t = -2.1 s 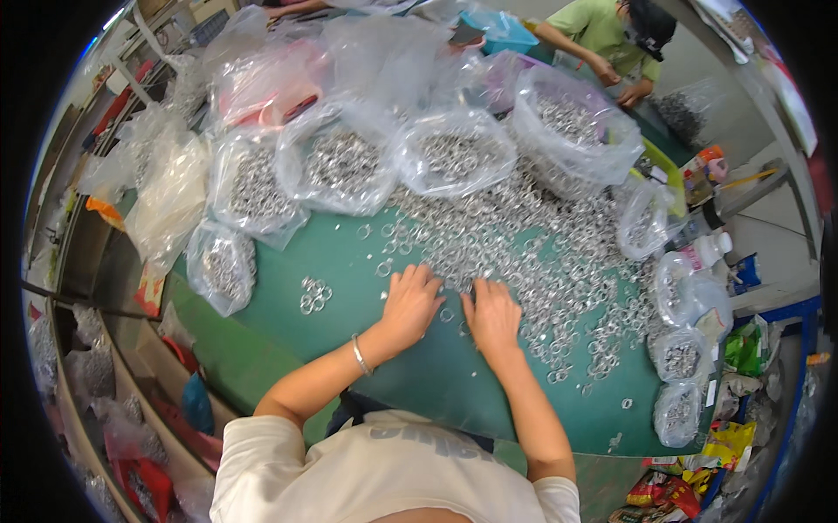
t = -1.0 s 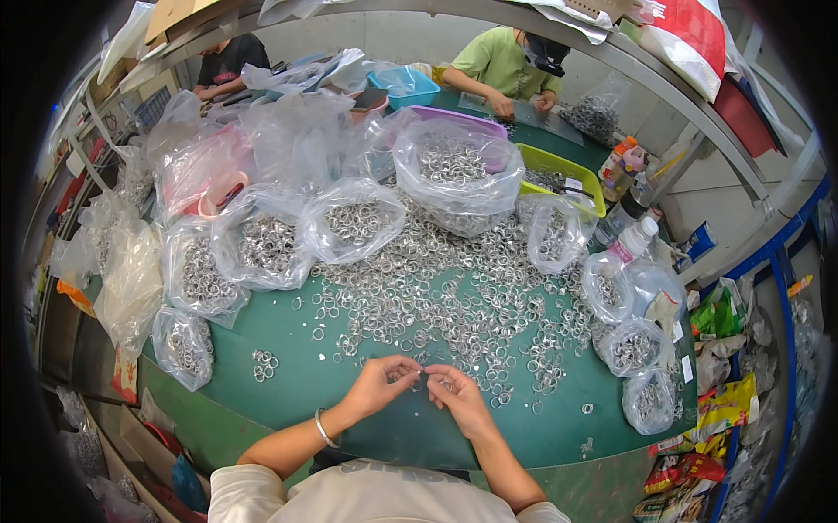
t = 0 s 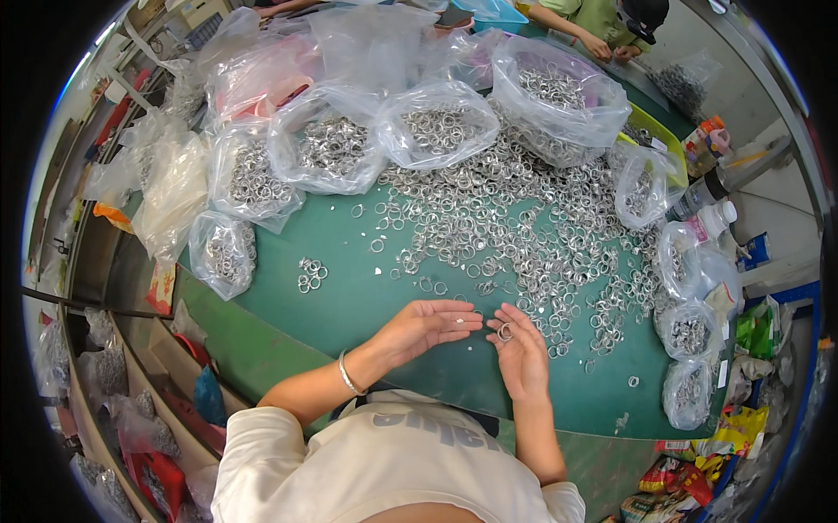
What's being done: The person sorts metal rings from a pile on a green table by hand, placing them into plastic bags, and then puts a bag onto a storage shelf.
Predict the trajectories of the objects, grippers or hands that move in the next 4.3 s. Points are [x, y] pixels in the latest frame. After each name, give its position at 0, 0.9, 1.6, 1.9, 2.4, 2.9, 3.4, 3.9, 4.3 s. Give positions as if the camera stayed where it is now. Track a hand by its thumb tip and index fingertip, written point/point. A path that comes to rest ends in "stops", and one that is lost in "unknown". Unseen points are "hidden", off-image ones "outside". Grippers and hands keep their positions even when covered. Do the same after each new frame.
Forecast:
handful of silver rings: [504, 332] [520, 334] [467, 336] hidden hidden hidden hidden hidden hidden
left hand: [456, 315]/[471, 308] [465, 301]/[479, 287] [466, 315]/[484, 318] [455, 330]/[467, 324] [420, 305]/[432, 302] [429, 315]/[434, 305] [409, 310]/[406, 307] [429, 360]/[433, 350] outside
right hand: [514, 323]/[502, 306] [524, 332]/[520, 315] [476, 342]/[469, 314] [458, 261]/[461, 238] [499, 261]/[503, 247] [485, 271]/[495, 245] [461, 247]/[471, 220] [516, 259]/[530, 237] [497, 265]/[513, 239]

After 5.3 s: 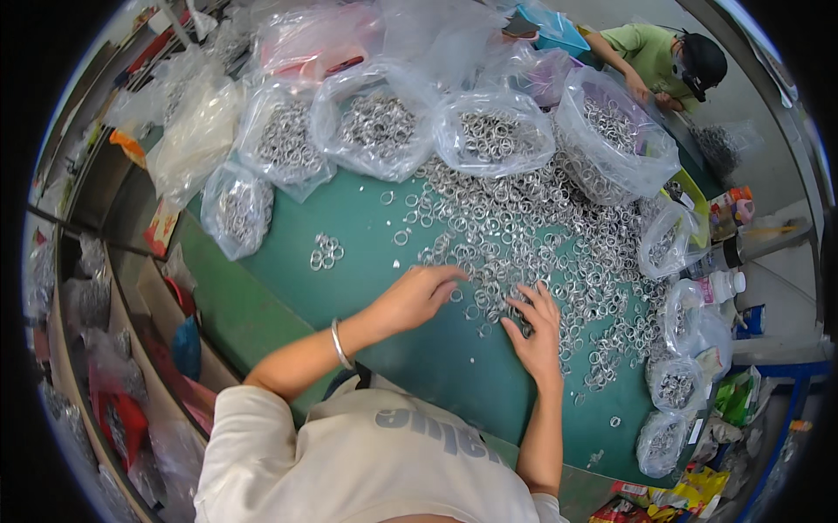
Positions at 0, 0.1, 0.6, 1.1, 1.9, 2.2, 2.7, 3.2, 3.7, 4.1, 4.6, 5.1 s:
handful of silver rings: hidden hidden hidden hidden [430, 283] [432, 279] [432, 282] [426, 323] [428, 310] [427, 305] [417, 293] [407, 280]
left hand: [453, 290]/[468, 278] [447, 286]/[458, 274] [446, 254]/[446, 233] [443, 270]/[445, 260] [454, 295]/[452, 295] [452, 289]/[450, 282] [453, 291]/[455, 284] [449, 310]/[462, 316] [438, 290]/[460, 301] [435, 289]/[459, 294] [409, 256]/[402, 238] [427, 271]/[443, 274]
right hand: [507, 318]/[512, 294] [506, 306]/[515, 282] [507, 288]/[517, 277] [501, 274]/[507, 263] [491, 306]/[492, 297] [490, 307]/[490, 294] [499, 308]/[498, 297] [462, 254]/[460, 244] [474, 264]/[478, 252] [465, 297]/[466, 275] [481, 295]/[471, 293] [458, 283]/[442, 281]

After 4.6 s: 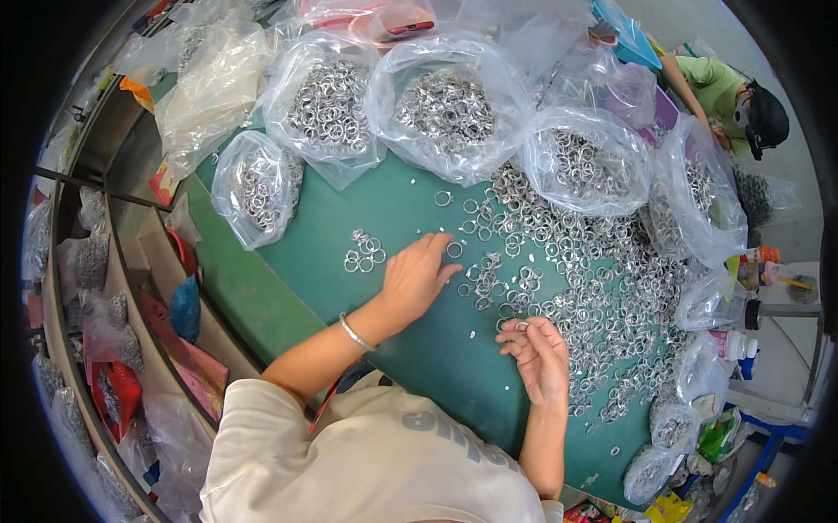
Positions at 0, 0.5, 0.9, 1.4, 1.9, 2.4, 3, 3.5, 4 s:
small cluster of silver rings: [364, 252] [364, 252] [364, 252] [364, 252] [366, 251] [361, 251] [361, 251] [384, 248] [398, 263]
handful of silver rings: [473, 325] [467, 313] [393, 269] [323, 226] stops
left hand: [457, 265]/[452, 244] [483, 298]/[497, 300] [384, 248]/[397, 241] [340, 219]/[343, 211] [356, 259]/[355, 245] [397, 292]/[397, 275] [408, 289]/[404, 278] [386, 275]/[395, 257] [403, 288]/[415, 259]
right hand: [531, 327]/[521, 323] [511, 312]/[493, 305] [508, 318]/[498, 315] [486, 328]/[478, 319] [428, 289]/[415, 271] [401, 291]/[398, 280] [456, 302]/[437, 299] [457, 310]/[456, 303] [416, 303]/[420, 298]

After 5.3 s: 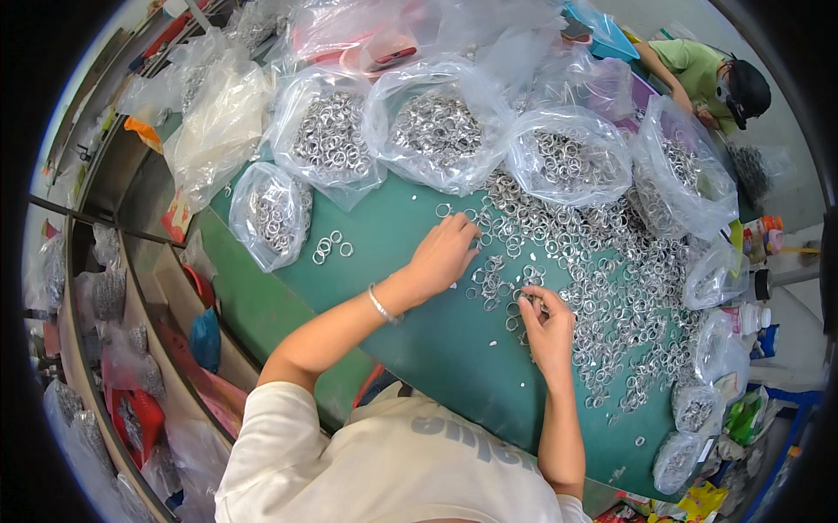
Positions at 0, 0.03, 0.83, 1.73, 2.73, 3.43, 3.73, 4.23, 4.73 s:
few silver rings: [538, 309] [538, 308] [542, 278] [530, 311] [547, 341] [549, 362] [552, 365] [617, 382] [639, 365]
silver ring: hidden hidden hidden hidden [518, 331] [533, 341] [518, 348] hidden hidden
left hand: [473, 254]/[479, 233] [475, 253]/[479, 233] [491, 257]/[491, 249] [522, 323]/[526, 297] [517, 340]/[523, 334] [521, 336]/[534, 338] [535, 355]/[545, 354] [553, 362]/[557, 364] [523, 328]/[530, 327]
right hand: [520, 303]/[523, 294] [520, 304]/[525, 295] [524, 271]/[526, 268] [538, 312]/[530, 311] [559, 343]/[547, 344] [564, 356]/[555, 354] [565, 365]/[556, 349] [604, 366]/[597, 365] [738, 154]/[737, 152]

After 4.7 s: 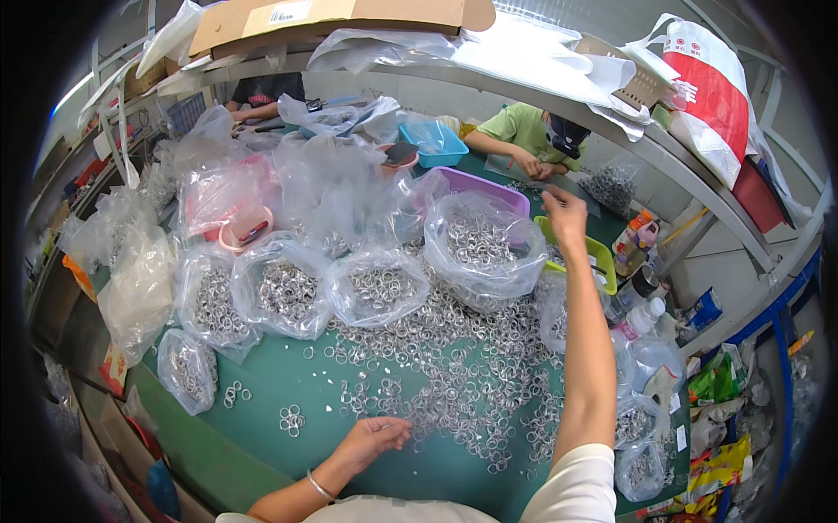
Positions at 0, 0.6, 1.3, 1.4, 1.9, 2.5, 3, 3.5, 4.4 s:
few silver rings: [512, 420] [524, 391] [454, 460] [449, 458] [439, 477] [378, 464] hidden hidden [581, 474]
silver ring: hidden hidden [398, 463] [396, 462] [343, 466] [327, 464] hidden hidden [259, 431]
left hand: [398, 427]/[408, 425] [425, 440]/[441, 438] [396, 438]/[419, 448] [395, 437]/[415, 448] [343, 448]/[362, 442] [307, 429]/[358, 428] [320, 449]/[324, 433] [275, 431]/[273, 415] [363, 465]/[370, 450]
right hand: [547, 195]/[550, 194] [529, 396]/[518, 373] [456, 456]/[450, 438] [455, 455]/[447, 437] [438, 460]/[427, 454] [356, 456]/[350, 442] [390, 447]/[386, 444] [387, 459]/[383, 455] [585, 476]/[588, 478]

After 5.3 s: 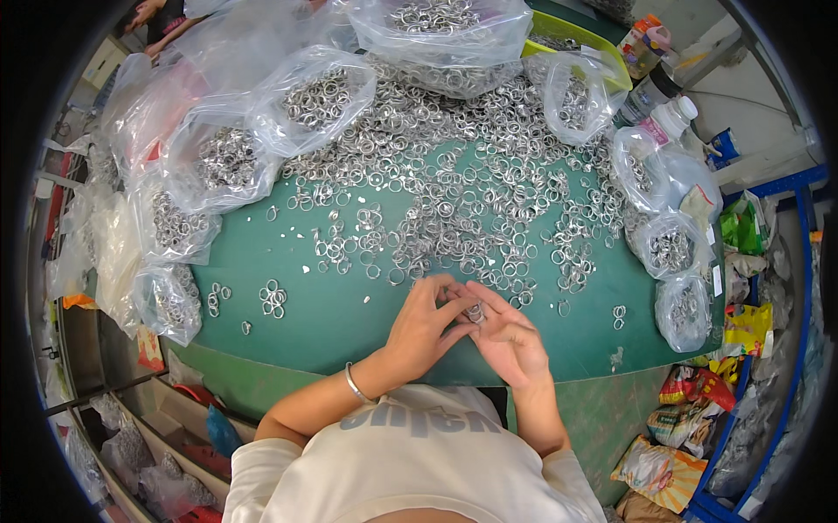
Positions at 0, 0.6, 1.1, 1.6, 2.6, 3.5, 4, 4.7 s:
small bunch of silver rings: hidden hidden hidden [492, 323] [536, 289] stops
left hand: [467, 328]/[475, 299] [495, 316]/[518, 291] [483, 285]/[498, 271] [501, 307]/[509, 311] [488, 290]/[515, 276] [507, 267]/[514, 271] [524, 238]/[531, 229] [537, 273]/[538, 251]
right hand: [492, 336]/[470, 282] [605, 291]/[604, 280] [550, 261]/[556, 244] [514, 313]/[517, 300] [551, 272]/[556, 258] [544, 286]/[551, 271] [563, 268]/[569, 260] [550, 266]/[547, 261]

